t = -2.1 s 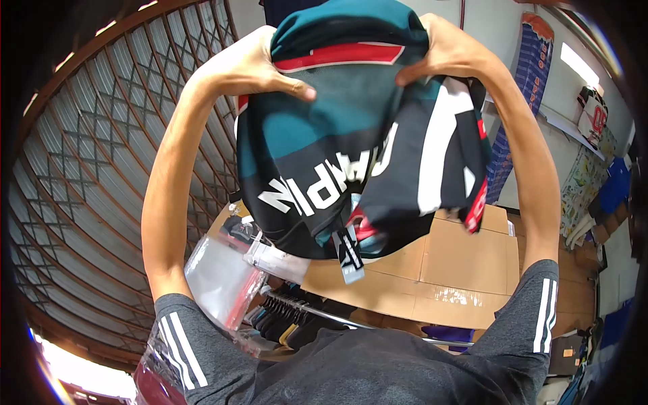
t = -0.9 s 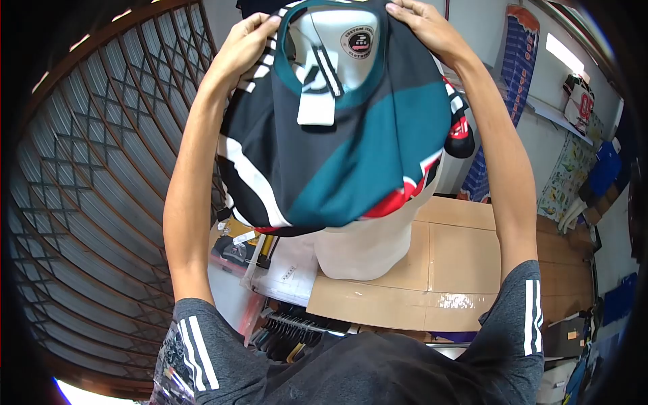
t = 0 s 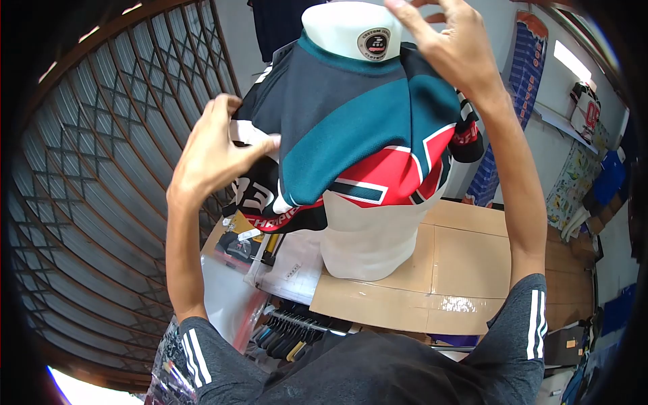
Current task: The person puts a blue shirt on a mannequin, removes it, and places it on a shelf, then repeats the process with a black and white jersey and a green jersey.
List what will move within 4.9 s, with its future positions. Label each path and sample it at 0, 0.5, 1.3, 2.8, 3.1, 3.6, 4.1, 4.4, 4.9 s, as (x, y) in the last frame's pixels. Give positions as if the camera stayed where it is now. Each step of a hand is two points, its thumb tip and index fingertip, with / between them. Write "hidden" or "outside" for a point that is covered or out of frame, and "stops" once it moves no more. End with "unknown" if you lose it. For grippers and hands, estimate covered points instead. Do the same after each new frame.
green jersey with red number 33: (349, 137) (334, 147) (355, 99) (369, 128) (341, 110) (324, 107) (329, 107) (348, 106) (360, 121)
left hand: (276, 138)/(235, 107) (177, 87)/(184, 99) (237, 63)/(258, 63) (462, 62)/(445, 6) (416, 11)/(395, 5) outside outside (436, 10)/(398, 4) (427, 18)/(419, 11)
right hand: (397, 4)/outside (246, 133)/(228, 54) outside (491, 41)/(480, 33) (487, 15)/(461, 8) (405, 53)/(404, 60) (417, 36)/(426, 48) (442, 58)/(447, 69) (465, 103)/(468, 104)

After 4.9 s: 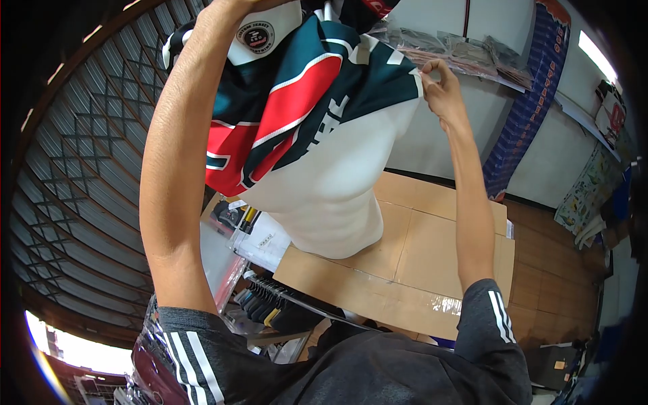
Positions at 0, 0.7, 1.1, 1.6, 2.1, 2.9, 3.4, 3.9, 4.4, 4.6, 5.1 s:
green jersey with red number 33: (299, 101) (299, 118) (296, 124) (299, 125) (303, 143) (312, 153) (314, 159) (300, 160) (292, 165) (292, 163) (314, 159)
white mannequin torso: (319, 157) (319, 157) (319, 157) (319, 157) (319, 157) (319, 157) (319, 157) (319, 157) (319, 157) (307, 144) (331, 139)
left hand: outside (181, 84)/(159, 51) (219, 162)/(220, 157) (251, 199)/(251, 192) (276, 222)/(277, 220) (271, 240)/(265, 229) (271, 229)/(269, 224) (181, 156)/(183, 149) (174, 158)/(187, 148) (195, 151)/(216, 145) (216, 155)/(230, 139)
right hand: (418, 72)/(422, 73) (380, 168)/(379, 169) (378, 157)/(371, 153) (380, 154)/(373, 152) (379, 162)/(376, 161) (384, 197)/(383, 189) (401, 173)/(400, 172) (431, 96)/(429, 91) (429, 65)/(424, 69) (392, 84)/(383, 97) (429, 124)/(424, 121)

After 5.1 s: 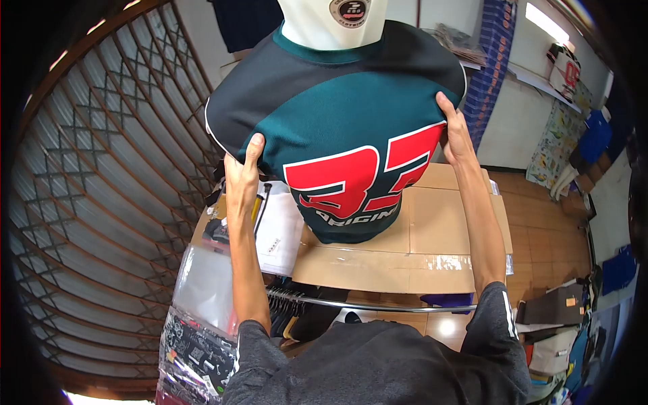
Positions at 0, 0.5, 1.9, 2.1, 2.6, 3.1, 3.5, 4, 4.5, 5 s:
green jersey with red number 33: (344, 137) (530, 176) (598, 294) (599, 276) (603, 216) (591, 161) (587, 118) (585, 79) (568, 59) (551, 49)
white mannequin torso: (342, 124) (524, 161) (603, 285) (603, 268) (603, 208) (590, 154) (586, 113) (584, 77) (567, 59) (550, 49)
left hand: (256, 135)/(253, 128) (468, 123)/(442, 99) (605, 259)/(599, 249) (603, 245)/(597, 235) (599, 193)/(591, 186) (583, 145)/(574, 141) (580, 108)/(572, 101) (585, 76)/(574, 59) (562, 45)/(554, 36) (545, 31)/(537, 29)
right hand: (440, 95)/(428, 97) (605, 201)/(594, 182) (614, 318)/(614, 317) (617, 298)/(617, 296) (623, 227)/(621, 225) (612, 168)/(608, 166) (605, 130)/(603, 127) (599, 87)/(596, 80) (579, 55)/(577, 49) (562, 41)/(558, 38)

